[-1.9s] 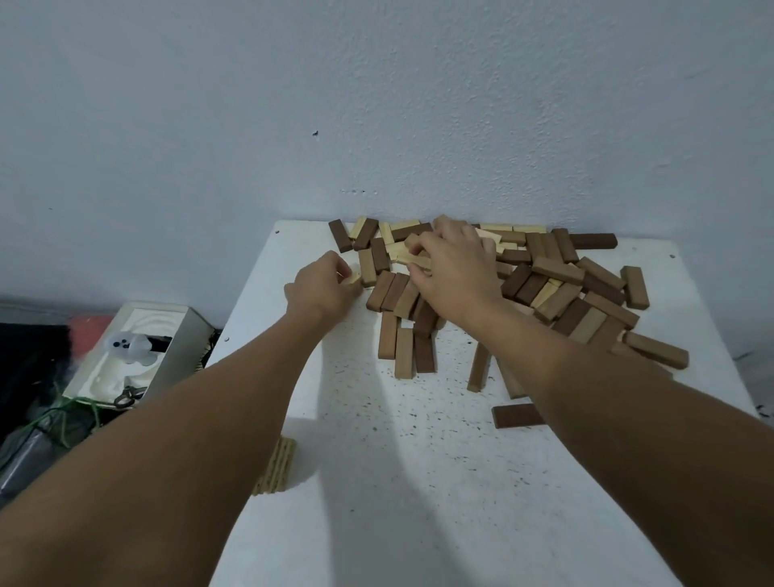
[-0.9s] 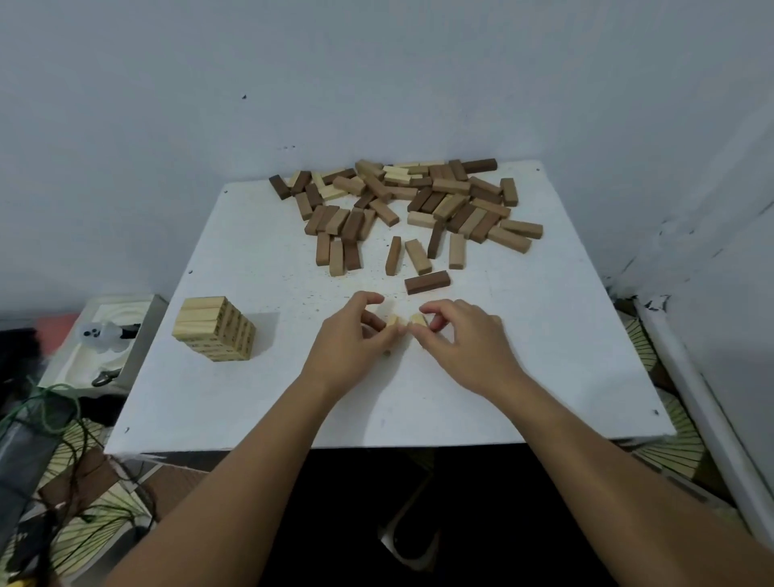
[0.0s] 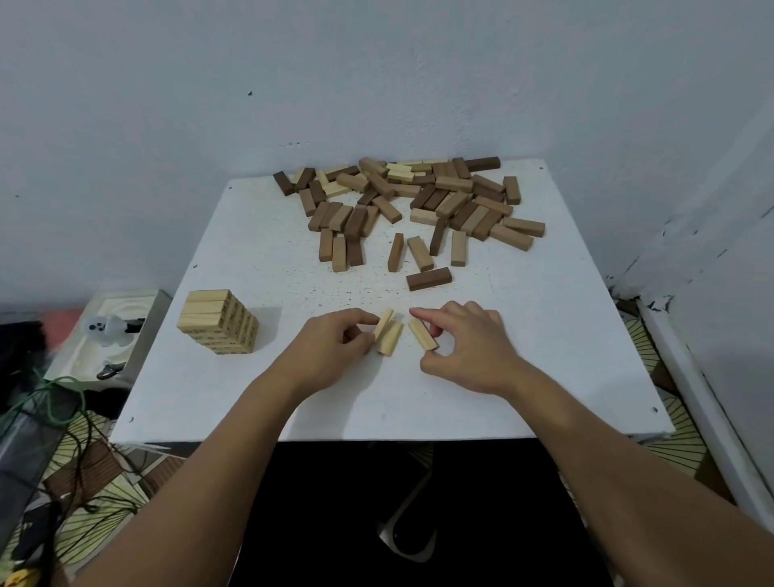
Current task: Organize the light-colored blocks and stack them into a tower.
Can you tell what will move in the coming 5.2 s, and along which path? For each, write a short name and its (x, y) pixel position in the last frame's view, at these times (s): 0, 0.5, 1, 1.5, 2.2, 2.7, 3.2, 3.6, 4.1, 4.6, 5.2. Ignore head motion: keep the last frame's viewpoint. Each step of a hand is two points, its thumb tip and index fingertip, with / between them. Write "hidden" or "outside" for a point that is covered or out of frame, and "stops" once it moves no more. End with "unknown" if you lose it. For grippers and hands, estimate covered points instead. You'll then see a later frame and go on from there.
light wooden block: (383, 323) (384, 323) (388, 344) (389, 344) (388, 343) (282, 267) (174, 298) (181, 299) (180, 305) stops
light wooden block: (391, 339) (392, 341) (401, 350) (402, 347) (401, 344) (298, 267) (189, 297) (196, 297) (197, 303) stops
light wooden block: (422, 334) (411, 336) (418, 339) (419, 342) (413, 344) (314, 268) (204, 297) (209, 296) (211, 303) (215, 301) (217, 302)
left hand: (370, 331)/(382, 321) (380, 326)/(391, 305) (393, 377)/(396, 328) (398, 368)/(399, 330) (400, 366)/(400, 330) (297, 294)/(297, 242) (182, 317)/(188, 274) (190, 317)/(196, 275) (163, 335)/(185, 277) (167, 330)/(188, 290) (169, 328)/(192, 286)
right hand: (427, 350)/(411, 306) (411, 347)/(412, 310) (404, 355)/(409, 310) (405, 363)/(409, 310) (405, 359)/(407, 318) (305, 294)/(307, 246) (185, 320)/(202, 275) (193, 317)/(206, 276) (199, 328)/(212, 273) (199, 325)/(207, 281) (193, 325)/(205, 283)

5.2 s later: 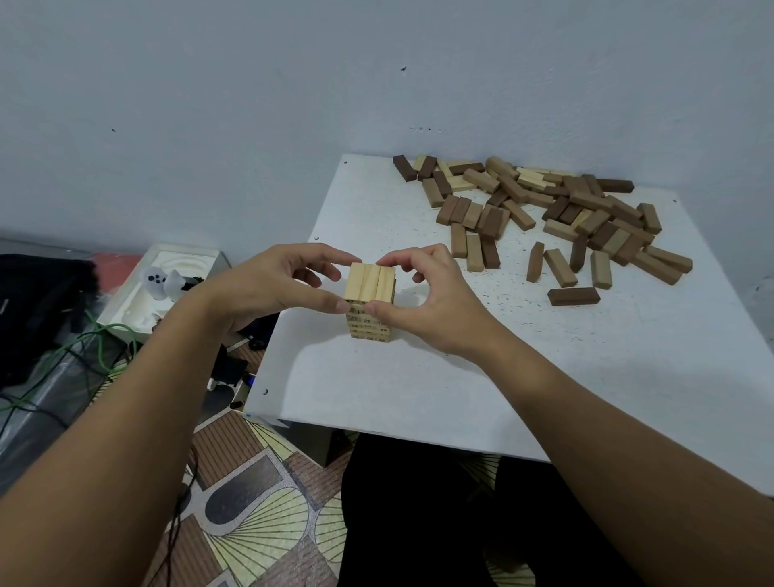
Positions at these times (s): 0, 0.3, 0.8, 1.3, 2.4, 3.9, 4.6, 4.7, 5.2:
light wooden block: hidden hidden hidden hidden hidden (545, 177) (536, 192) (532, 192) (557, 173)
left hand: (346, 305)/(360, 262) (349, 277)/(352, 243) (313, 227)/(352, 243) (328, 235)/(366, 246) (305, 227)/(347, 235) (527, 215)/(516, 201) (493, 187)/(481, 185) (492, 191)/(480, 182) (457, 174)/(461, 170)
right hand: (368, 306)/(377, 262) (400, 269)/(400, 237) (399, 265)/(395, 258) (391, 261)/(381, 261) (403, 272)/(413, 247) (558, 206)/(550, 196) (531, 189)/(534, 169) (529, 192)/(528, 181) (555, 176)/(555, 167)

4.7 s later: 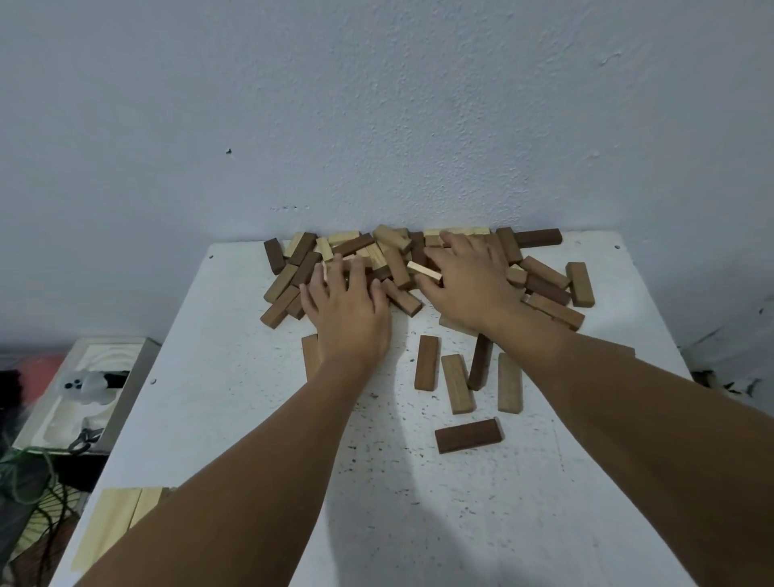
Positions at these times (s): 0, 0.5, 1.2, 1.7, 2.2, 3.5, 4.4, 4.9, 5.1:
light wooden block: hidden hidden (372, 275) (372, 276) (391, 374) (436, 565) (434, 551) (431, 572) (426, 558)
light wooden block: hidden hidden (440, 253) (440, 251) (423, 301) (457, 578) (455, 576) outside (448, 582)
light wooden block: (424, 271) (447, 247) (437, 263) (434, 257) (414, 307) hidden (476, 570) outside (468, 575)
left hand: (370, 281)/(362, 265) (327, 263)/(339, 251) (351, 275)/(352, 274) (357, 279)/(368, 284) (375, 372)/(382, 365) outside/(447, 518) outside/(438, 512) outside/(425, 519) outside/(428, 518)
right hand: (419, 272)/(425, 251) (447, 250)/(448, 235) (434, 266)/(437, 245) (433, 253)/(436, 245) (411, 300)/(418, 286) (474, 523)/(476, 507) outside/(465, 520) (465, 571)/(467, 522) (483, 545)/(470, 533)

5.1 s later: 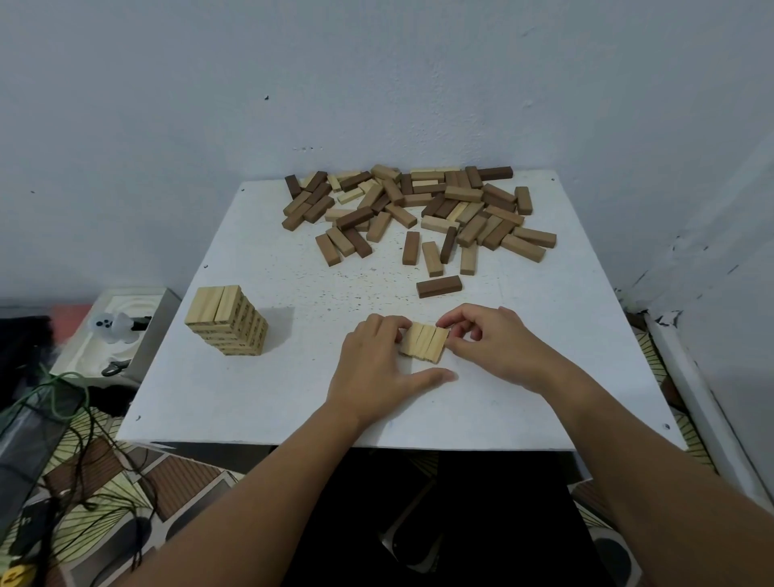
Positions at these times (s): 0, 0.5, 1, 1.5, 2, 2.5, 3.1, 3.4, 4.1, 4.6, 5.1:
light wooden block: (410, 339) (416, 333) (418, 333) (417, 333) (417, 333) (416, 333) (417, 334) (415, 314) (204, 279) (202, 289) (207, 287)
light wooden block: (423, 341) (420, 343) (419, 344) (417, 344) (417, 344) (417, 344) (417, 345) (415, 327) (201, 291) (199, 300) (204, 299)
light wooden block: (437, 345) (423, 356) (420, 356) (418, 356) (417, 356) (417, 356) (417, 357) (415, 339) (200, 304) (199, 311) (204, 311)
left hand: (453, 372)/(411, 324) (422, 365)/(407, 296) (410, 365)/(402, 320) (403, 368)/(395, 324) (403, 367)/(394, 332) (403, 366)/(395, 319) (408, 365)/(405, 325) (407, 347)/(406, 302) (189, 321)/(199, 273) (188, 323)/(198, 285) (191, 322)/(200, 280)
right hand: (447, 335)/(439, 327) (446, 356)/(441, 331) (440, 354)/(442, 336) (438, 353)/(443, 336) (437, 352)/(442, 341) (434, 355)/(440, 315) (429, 356)/(429, 320) (423, 347)/(423, 308) (217, 308)/(223, 270) (204, 320)/(219, 280) (208, 319)/(225, 279)

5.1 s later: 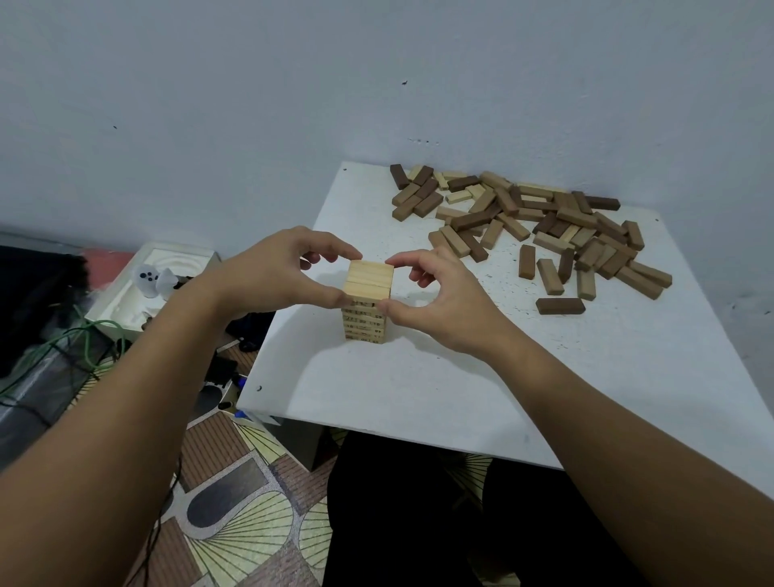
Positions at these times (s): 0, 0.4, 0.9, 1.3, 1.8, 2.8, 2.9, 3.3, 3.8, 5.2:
left hand: (348, 301)/(363, 259) (346, 305)/(359, 253) (344, 308)/(358, 258) (344, 306)/(358, 262) (343, 312)/(355, 266) (320, 218)/(361, 234) (324, 221)/(366, 237) (325, 225)/(371, 239) (286, 208)/(338, 220) (541, 248)/(535, 230)
right hand: (382, 302)/(385, 262) (384, 303)/(390, 258) (382, 307)/(391, 256) (383, 303)/(389, 259) (382, 312)/(391, 263) (395, 255)/(388, 249) (390, 257)/(380, 253) (383, 256)/(373, 258) (427, 259)/(421, 235) (566, 239)/(557, 230)

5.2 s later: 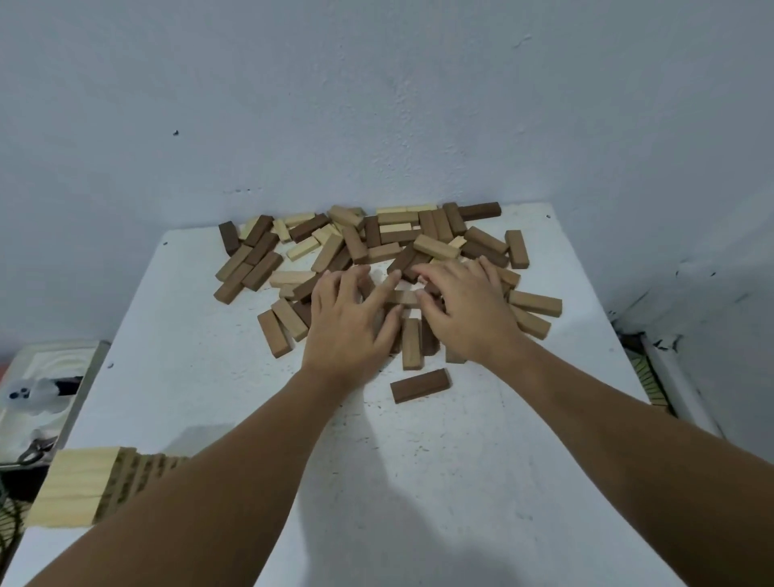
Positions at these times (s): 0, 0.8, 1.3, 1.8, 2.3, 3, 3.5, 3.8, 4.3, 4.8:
light wooden block: hidden hidden (391, 290) (396, 288) (381, 278) (369, 272) (368, 272) (369, 272) (367, 304) (406, 481)
light wooden block: hidden hidden (451, 245) (456, 257) (436, 269) (392, 240) (382, 236) (384, 234) (433, 301) (437, 446)
left hand: (394, 306)/(389, 278) (393, 308)/(393, 292) (382, 308)/(378, 292) (378, 299)/(377, 291) (367, 292)/(362, 282) (357, 285)/(353, 282) (356, 285)/(352, 283) (357, 287)/(352, 279) (364, 322)/(358, 313) (406, 477)/(413, 469)
right hand: (421, 288)/(415, 272) (446, 273)/(450, 247) (458, 254)/(445, 231) (463, 248)/(444, 247) (446, 260)/(439, 261) (389, 242)/(395, 233) (387, 235)/(388, 231) (385, 245)/(394, 235) (422, 311)/(430, 297) (428, 450)/(436, 419)

